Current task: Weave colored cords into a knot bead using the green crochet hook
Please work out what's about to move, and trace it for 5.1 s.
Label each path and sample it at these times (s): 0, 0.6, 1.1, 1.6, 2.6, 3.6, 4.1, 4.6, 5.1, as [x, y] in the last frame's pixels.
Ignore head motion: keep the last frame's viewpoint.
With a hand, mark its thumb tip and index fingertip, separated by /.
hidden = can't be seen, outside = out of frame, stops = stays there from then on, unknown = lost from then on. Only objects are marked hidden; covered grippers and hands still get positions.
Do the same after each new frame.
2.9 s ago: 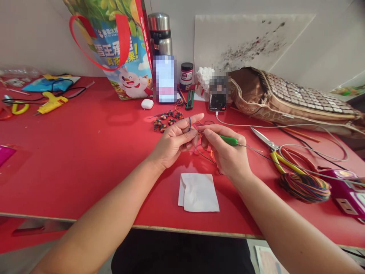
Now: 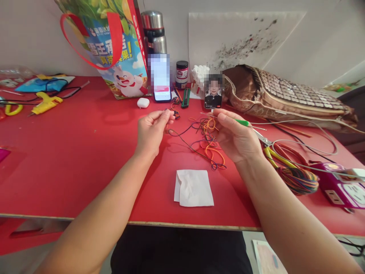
green crochet hook: [240, 122] [241, 122] [237, 114] [240, 122] [236, 124] [228, 128] [220, 133] [218, 134] [216, 136]
multicolored cord: [206, 140] [208, 141] [209, 137] [209, 140] [205, 144] [202, 145] [199, 148] stops
left hand: [174, 109]/[175, 115] [205, 135]/[204, 136] [182, 118]/[184, 145] [164, 104]/[167, 138] [176, 129]/[171, 159] [198, 125]/[202, 124] [194, 123]/[197, 124] [196, 130]/[193, 115] [196, 123]/[193, 124]
right hand: [216, 116]/[216, 112] [219, 118]/[217, 114] [234, 111]/[235, 107] [221, 121]/[217, 119] [225, 125]/[220, 125] [206, 128]/[204, 124] [198, 128]/[196, 121] [197, 128]/[195, 122] [195, 129]/[193, 123]

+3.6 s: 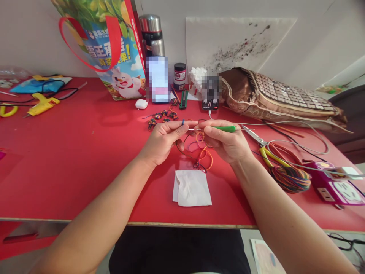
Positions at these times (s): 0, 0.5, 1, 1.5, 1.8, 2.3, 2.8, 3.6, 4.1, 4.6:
green crochet hook: [224, 129] [217, 134] [215, 135] [213, 137] [206, 135] [197, 125] [203, 138] [211, 128] [215, 130] [216, 129]
multicolored cord: [200, 146] [197, 149] [196, 150] [196, 150] [194, 151] [201, 137] [194, 149] [196, 146] stops
left hand: [196, 127]/[199, 125] [192, 124]/[195, 125] [194, 131]/[191, 117] [194, 124]/[191, 126] [190, 121]/[188, 123] [181, 113]/[179, 114] [190, 121]/[189, 123] [194, 127]/[195, 116] [197, 133]/[199, 122] [195, 133]/[196, 117]
right hand: [203, 129]/[201, 126] [196, 129]/[193, 123] [195, 129]/[193, 124] [193, 130]/[191, 124] [186, 135]/[192, 114] [174, 156]/[180, 163] [189, 138]/[192, 118] [207, 120]/[201, 123] [211, 117]/[205, 127] [213, 116]/[207, 126]

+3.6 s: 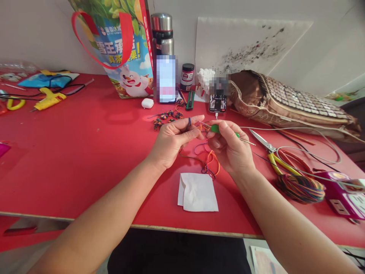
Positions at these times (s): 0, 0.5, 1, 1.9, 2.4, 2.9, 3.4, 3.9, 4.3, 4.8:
green crochet hook: [222, 131] [226, 133] [229, 132] [228, 133] [237, 136] [237, 136] [221, 152] [229, 140] [236, 136] [234, 135]
left hand: [205, 129]/[206, 118] [207, 136]/[210, 124] [206, 135]/[207, 118] [204, 134]/[205, 114] [208, 141]/[213, 121] [208, 140]/[209, 118] [209, 134]/[203, 117] [207, 138]/[209, 124] [205, 138]/[211, 127] [207, 139]/[215, 123]
right hand: [219, 122]/[211, 125] [223, 119]/[215, 130] [226, 119]/[218, 128] [229, 116]/[216, 127] [233, 116]/[224, 132] [231, 119]/[220, 133] [206, 139]/[197, 135] [222, 124]/[211, 137] [230, 117]/[221, 133] [230, 115]/[220, 132]

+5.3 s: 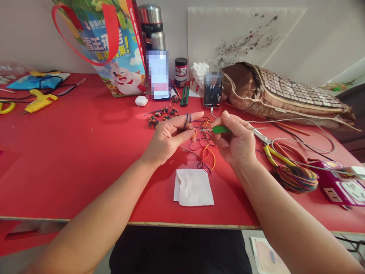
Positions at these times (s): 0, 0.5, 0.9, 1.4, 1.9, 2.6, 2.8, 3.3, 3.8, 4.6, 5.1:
green crochet hook: [226, 129] [226, 130] [225, 130] [223, 132] [222, 128] [222, 134] [222, 135] [221, 137] [215, 142] [215, 140] [213, 137]
multicolored cord: [205, 144] [204, 145] [204, 145] [203, 146] [203, 145] [202, 150] [203, 149] [201, 150] [198, 149] [196, 148] [195, 148]
left hand: [197, 133]/[206, 115] [196, 131]/[206, 116] [197, 132]/[207, 116] [200, 134]/[208, 118] [198, 129]/[202, 109] [202, 132]/[206, 109] [200, 132]/[204, 111] [201, 126]/[199, 115] [203, 127]/[198, 113] [198, 128]/[194, 105] [193, 124]/[191, 104]
right hand: [221, 111]/[214, 126] [221, 111]/[216, 127] [220, 112]/[212, 127] [218, 113]/[210, 128] [223, 107]/[210, 124] [198, 130]/[204, 129] [197, 129]/[204, 130] [197, 132]/[202, 133] [198, 135]/[198, 136] [198, 132]/[194, 130] [197, 132]/[194, 127]

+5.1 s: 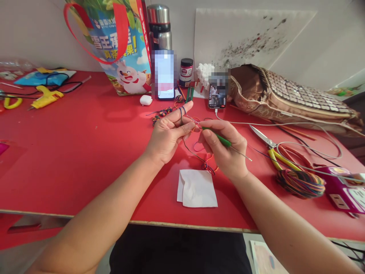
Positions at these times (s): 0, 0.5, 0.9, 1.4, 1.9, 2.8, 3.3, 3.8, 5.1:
green crochet hook: [220, 138] [225, 132] [228, 132] [234, 132] [236, 135] [233, 136] [227, 130] [231, 130] [228, 140]
multicolored cord: [201, 148] [204, 149] [206, 148] [208, 145] [210, 145] [210, 148] [207, 146] [208, 148] [205, 147]
left hand: [199, 124]/[197, 104] [198, 122]/[196, 104] [197, 122]/[197, 103] [199, 128]/[201, 108] [199, 140]/[205, 118] [203, 146]/[214, 128] [206, 134]/[210, 113] [205, 128]/[208, 113] [204, 135]/[208, 117]
right hand: [203, 133]/[200, 127] [215, 125]/[206, 125] [218, 123]/[209, 127] [223, 124]/[215, 127] [225, 126]/[220, 132] [226, 130]/[222, 135] [223, 120]/[215, 126] [219, 117]/[213, 127] [204, 135]/[196, 131]

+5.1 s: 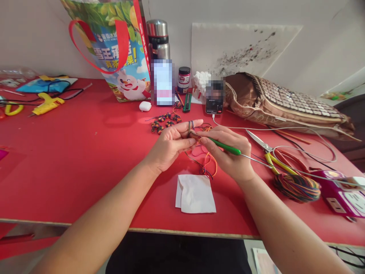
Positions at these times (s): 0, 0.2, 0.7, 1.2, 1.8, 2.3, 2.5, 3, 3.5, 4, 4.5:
green crochet hook: [225, 146] [226, 147] [227, 147] [231, 145] [232, 144] [232, 145] [231, 145] [224, 148] [223, 148] stops
left hand: [201, 141]/[205, 124] [197, 129]/[204, 124] [198, 124]/[205, 123] [195, 128]/[200, 120] [197, 132]/[197, 119] [196, 127]/[199, 122] [200, 134]/[201, 124] [202, 140]/[201, 125] [206, 143]/[204, 128] [201, 140]/[203, 126] [202, 134]/[202, 124]
right hand: [202, 141]/[193, 137] [202, 141]/[194, 137] [202, 140]/[195, 135] [205, 139]/[196, 133] [206, 138]/[199, 132] [206, 138]/[199, 131] [204, 140]/[198, 132] [201, 142]/[193, 135] stops

